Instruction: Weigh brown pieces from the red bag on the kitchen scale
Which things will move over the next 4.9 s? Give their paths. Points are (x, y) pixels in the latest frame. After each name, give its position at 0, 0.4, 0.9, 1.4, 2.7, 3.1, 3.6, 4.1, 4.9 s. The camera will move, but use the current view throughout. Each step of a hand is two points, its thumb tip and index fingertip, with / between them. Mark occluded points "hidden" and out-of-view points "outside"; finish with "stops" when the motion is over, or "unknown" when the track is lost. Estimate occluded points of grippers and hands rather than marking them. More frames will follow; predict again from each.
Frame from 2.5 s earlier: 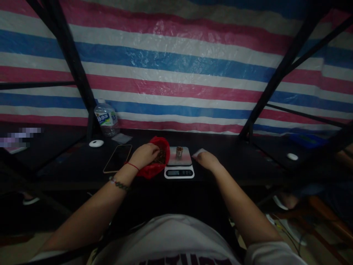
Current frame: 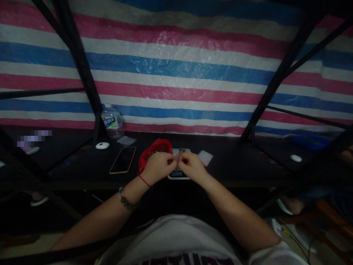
small clear zip bag: (177, 158) (176, 155) (176, 161) (175, 163) (163, 150) (163, 147) (153, 150) (143, 138) (141, 143)
small clear jar: (182, 152) (182, 154) (182, 157) (182, 159) (172, 148) (170, 143) (184, 153) hidden hidden
left hand: (174, 160)/(171, 167) (173, 159)/(170, 164) (181, 170)/(182, 153) (179, 173)/(182, 154) (171, 156)/(168, 145) (171, 152)/(168, 143) (148, 136)/(160, 136) (151, 139)/(149, 135) (147, 145)/(145, 144)
right hand: (180, 161)/(182, 166) (183, 161)/(177, 162) (182, 161)/(175, 161) (174, 167)/(175, 165) (172, 153)/(169, 145) (172, 148)/(168, 134) (181, 156)/(179, 147) (166, 156)/(160, 152) (154, 162)/(150, 155)

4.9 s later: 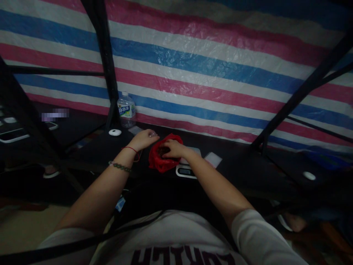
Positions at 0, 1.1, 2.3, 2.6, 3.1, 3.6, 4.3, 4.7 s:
small clear zip bag: (153, 135) (158, 132) (165, 147) (164, 144) (163, 138) (166, 154) (164, 146) (165, 144)
small clear jar: hidden hidden (172, 150) (172, 148) (174, 143) (175, 155) (173, 150) (171, 148)
left hand: (160, 138)/(156, 137) (161, 139)/(162, 129) (167, 153)/(168, 151) (168, 149)/(170, 147) (168, 143)/(169, 138) (166, 160)/(167, 160) (168, 152)/(171, 148) (168, 147)/(172, 144)
right hand: (164, 156)/(160, 148) (185, 150)/(187, 140) (173, 153)/(168, 150) (171, 154)/(168, 149) (171, 150)/(171, 143) (178, 159)/(175, 160) (170, 156)/(169, 150) (167, 155)/(168, 148)

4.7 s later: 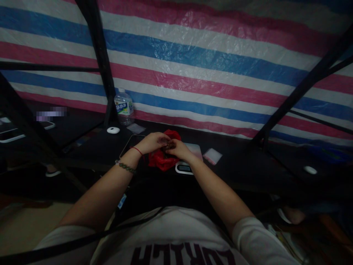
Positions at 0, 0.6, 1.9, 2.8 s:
small clear zip bag: (163, 141) (162, 138) (162, 135) (187, 161)
small clear jar: (170, 145) (172, 144) (194, 145) (195, 148)
left hand: (166, 144)/(170, 141) (167, 143)/(169, 137) (172, 137)/(168, 136) (190, 166)/(188, 161)
right hand: (166, 152)/(167, 145) (169, 150)/(168, 143) (192, 149)/(192, 144) (188, 161)/(185, 164)

